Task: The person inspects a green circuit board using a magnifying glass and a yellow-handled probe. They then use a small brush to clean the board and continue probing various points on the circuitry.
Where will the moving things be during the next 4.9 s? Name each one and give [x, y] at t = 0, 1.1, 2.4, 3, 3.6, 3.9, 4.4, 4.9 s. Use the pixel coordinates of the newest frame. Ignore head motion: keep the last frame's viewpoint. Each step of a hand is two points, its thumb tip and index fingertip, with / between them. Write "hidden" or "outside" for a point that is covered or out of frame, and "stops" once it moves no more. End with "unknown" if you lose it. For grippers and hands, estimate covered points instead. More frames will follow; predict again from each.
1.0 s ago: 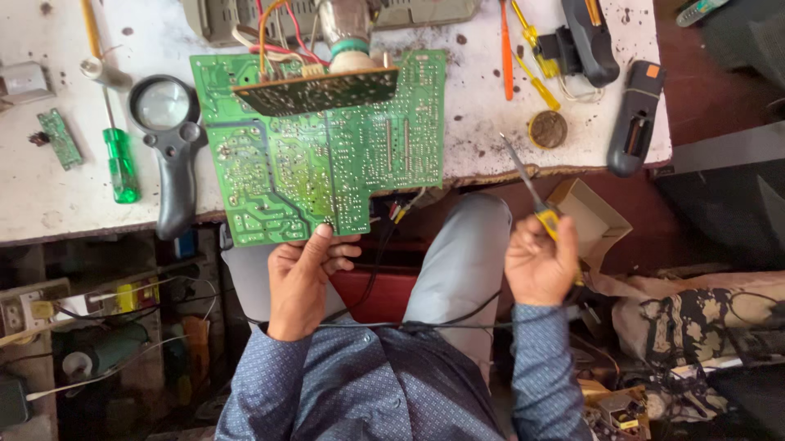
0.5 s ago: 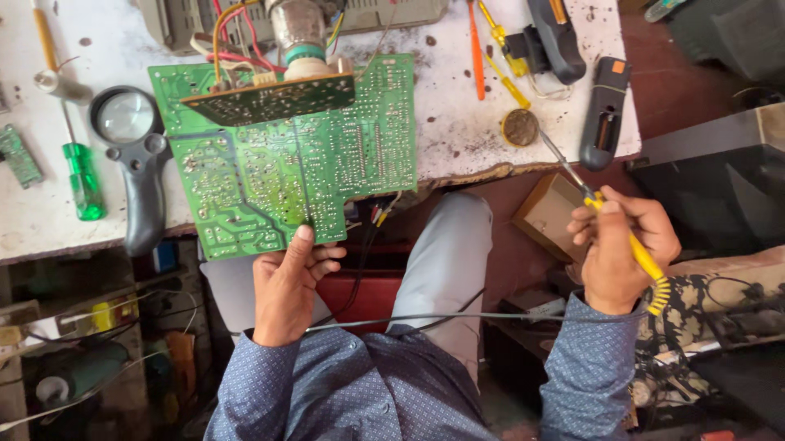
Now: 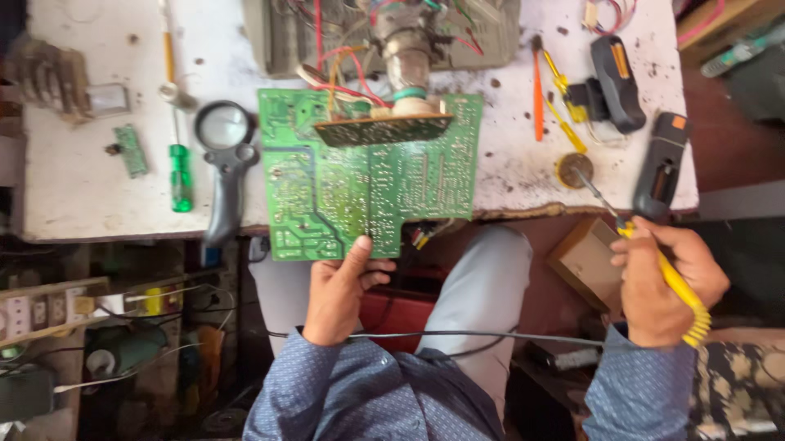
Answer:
yellow-handled soldering iron: [633, 233] [526, 220] [583, 243] [596, 247] [532, 211] [528, 212] stops
right hand: [640, 225]/[633, 229] [519, 216]/[529, 202] [606, 243]/[592, 248] [620, 246]/[598, 247] [527, 207]/[536, 192] [525, 208]/[531, 194] stops

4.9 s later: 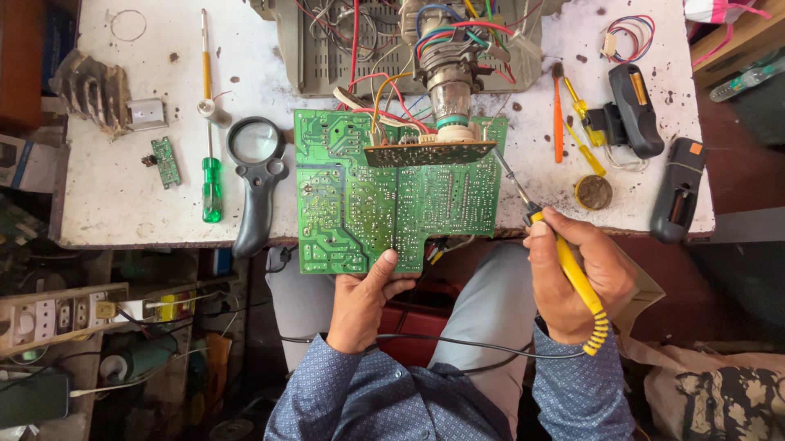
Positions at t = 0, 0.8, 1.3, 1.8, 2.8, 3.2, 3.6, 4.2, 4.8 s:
yellow-handled soldering iron: [546, 229] [547, 223] [544, 223] [544, 223] [600, 259] [617, 278] [643, 261] [557, 254] [541, 254]
large green circuit board: [395, 191] [396, 191] [396, 191] [397, 190] [385, 189] [384, 185] [379, 184] [390, 189] [391, 188]
right hand: [544, 224]/[551, 211] [543, 219]/[550, 208] [541, 218]/[547, 207] [542, 218]/[546, 208] [625, 259]/[606, 257] [643, 280]/[627, 277] [642, 254]/[645, 250] [557, 252]/[563, 244] [540, 249]/[547, 237]

